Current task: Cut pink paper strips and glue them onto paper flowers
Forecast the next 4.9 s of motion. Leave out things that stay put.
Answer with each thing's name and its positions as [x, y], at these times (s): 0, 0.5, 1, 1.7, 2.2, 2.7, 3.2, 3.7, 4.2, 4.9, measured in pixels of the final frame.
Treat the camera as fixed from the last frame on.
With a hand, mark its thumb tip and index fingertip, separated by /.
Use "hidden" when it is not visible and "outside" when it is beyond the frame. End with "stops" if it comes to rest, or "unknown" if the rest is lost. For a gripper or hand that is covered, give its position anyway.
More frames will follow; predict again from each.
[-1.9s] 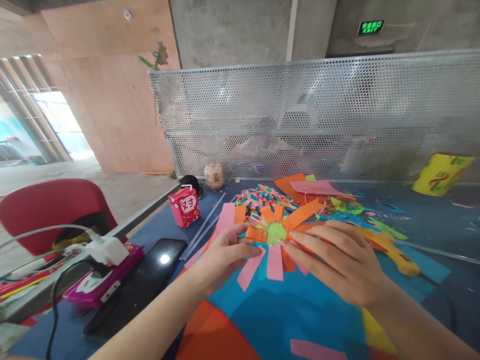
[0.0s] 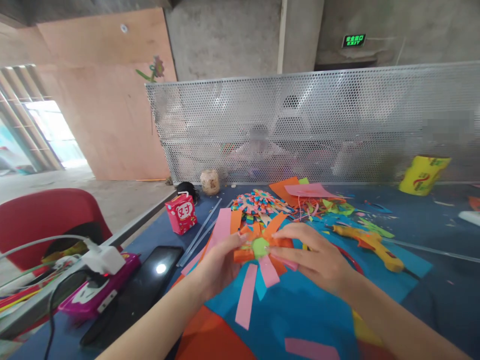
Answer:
paper flower rosette: [260, 247] [248, 229] [240, 224] [234, 222] [234, 222] [234, 222] [233, 222] [234, 223] [233, 222] [228, 218]
yellow hot glue gun: [371, 243] [346, 229] [325, 227] [284, 224] [282, 224] [282, 226] [283, 225] [281, 227] [282, 225] [290, 218]
left hand: [250, 237]/[251, 238] [243, 231]/[241, 230] [237, 228]/[236, 225] [232, 226]/[230, 225] [231, 227]/[230, 226] [231, 229]/[230, 228] [231, 229]/[230, 227] [232, 229]/[231, 227] [230, 228]/[229, 228] [225, 225]/[224, 225]
right hand: [289, 256]/[271, 253] [334, 217]/[357, 231] unknown

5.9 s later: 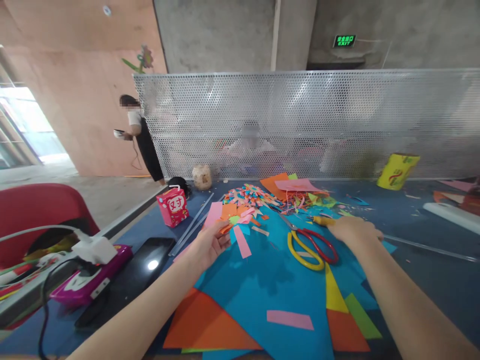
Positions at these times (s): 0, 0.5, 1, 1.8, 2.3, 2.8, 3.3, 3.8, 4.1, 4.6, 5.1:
paper flower rosette: [235, 219] [251, 238] [254, 241] [265, 231] [261, 233] [262, 233] [262, 233] [257, 242] [255, 249] stops
yellow hot glue gun: [327, 221] [338, 229] stops
left hand: [229, 223]/[231, 222] [246, 234]/[248, 232] [229, 229]/[229, 219] [244, 244]/[247, 227] [244, 250]/[252, 247] [242, 247]/[250, 247] [240, 246]/[250, 243] [235, 224]/[234, 209] [239, 223]/[239, 220] stops
right hand: [319, 214]/[328, 211] [263, 242]/[256, 236] [264, 234]/[278, 241] [276, 236]/[269, 233] [283, 243]/[272, 237] [281, 241]/[271, 236] [281, 241]/[272, 236] [269, 238]/[283, 245] [265, 242]/[282, 246] stops

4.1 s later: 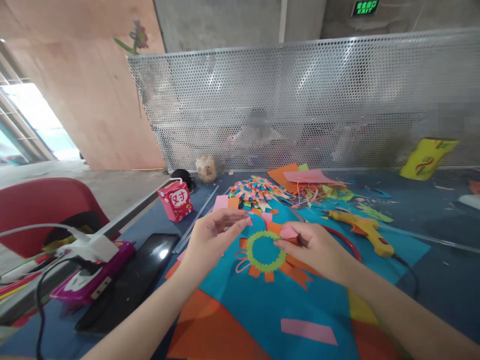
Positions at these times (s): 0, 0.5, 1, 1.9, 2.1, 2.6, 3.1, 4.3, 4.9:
paper flower rosette: [265, 250] [265, 252] [265, 252] [281, 218] [280, 221] [279, 226] [278, 227] [266, 254] [264, 258]
left hand: [246, 220]/[246, 216] [247, 222]/[246, 221] [246, 222]/[244, 218] [245, 221]/[252, 218] [254, 233]/[255, 224] [260, 242]/[254, 224] [259, 244]/[253, 224] [247, 220]/[252, 214] [248, 227]/[248, 228]
right hand: [277, 241]/[296, 247] [276, 243]/[294, 247] [275, 242]/[295, 248] [300, 231]/[290, 225] [299, 241]/[289, 234] [299, 254]/[286, 240] [296, 250]/[284, 243] [276, 239]/[292, 246] [274, 248]/[295, 254]

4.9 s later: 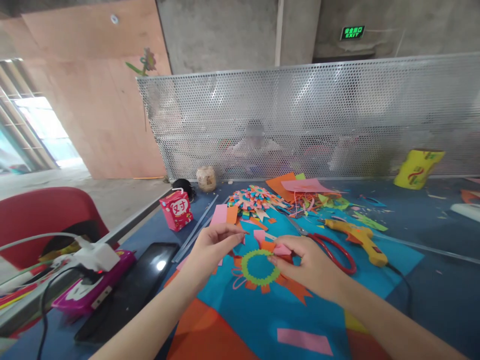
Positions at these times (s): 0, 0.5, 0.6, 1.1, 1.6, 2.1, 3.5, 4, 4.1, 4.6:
paper flower rosette: [260, 266] [261, 264] [261, 266] [262, 263] [261, 262] [258, 262] [267, 240] [264, 225] [262, 227] [270, 219]
left hand: [245, 235]/[246, 237] [242, 229]/[242, 237] [244, 231]/[243, 239] [246, 232]/[244, 239] [242, 225]/[244, 235] [244, 226]/[243, 234] [244, 225]/[240, 229] [253, 232]/[246, 223] [255, 236]/[248, 227] outside/[329, 331]
right hand: [270, 256]/[291, 262] [272, 253]/[292, 259] [272, 253]/[291, 259] [272, 251]/[290, 258] [270, 246]/[277, 256] [270, 247]/[273, 256] [282, 229]/[281, 225] [283, 231]/[284, 223] [281, 234]/[284, 225] [289, 228]/[288, 222]

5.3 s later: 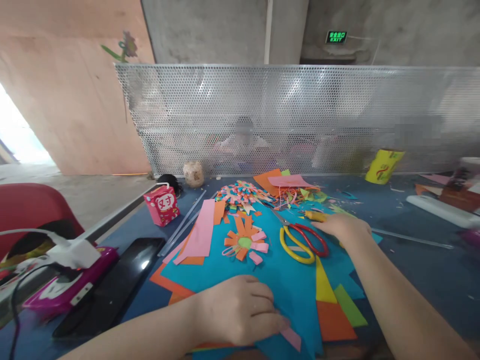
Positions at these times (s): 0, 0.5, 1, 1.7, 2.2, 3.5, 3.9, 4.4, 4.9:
yellow hot glue gun: [321, 217] [308, 191] [283, 192] [264, 210] [262, 211] stops
pink paper strip: [290, 336] [278, 292] [233, 226] [225, 222] stops
left hand: [280, 332]/[293, 329] [262, 289]/[279, 287] [237, 225]/[235, 229] [227, 218]/[224, 225] stops
right hand: [311, 221]/[327, 227] [302, 196]/[309, 198] [278, 207]/[292, 194] [271, 222]/[277, 210] [272, 221]/[275, 212] [276, 219]/[274, 217] [275, 223]/[271, 222] stops

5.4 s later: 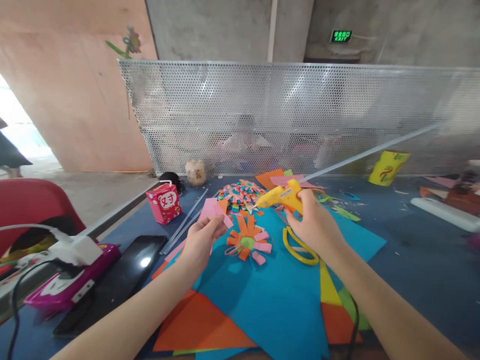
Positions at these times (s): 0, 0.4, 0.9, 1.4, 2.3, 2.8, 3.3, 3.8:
paper flower rosette: [247, 242] [247, 242] [247, 242] [247, 235] [263, 244] [263, 256] [261, 255] [261, 251]
yellow hot glue gun: [283, 196] [322, 209] [331, 222] stops
pink paper strip: [224, 217] [228, 218] [230, 218] [224, 215] [221, 213] [236, 222] [241, 228] [236, 226]
left hand: [227, 215]/[223, 221] [230, 217]/[227, 222] [232, 217]/[228, 222] [226, 213]/[223, 218] [224, 211]/[220, 218] [236, 223]/[236, 226] [242, 228]/[242, 231] [242, 227]/[239, 234]
right hand: [289, 207]/[294, 200] [324, 210]/[337, 208] [281, 240]/[272, 223] [268, 238]/[259, 238] [267, 238]/[263, 221] [266, 250]/[268, 237] [267, 247]/[260, 231] [267, 244]/[261, 226]

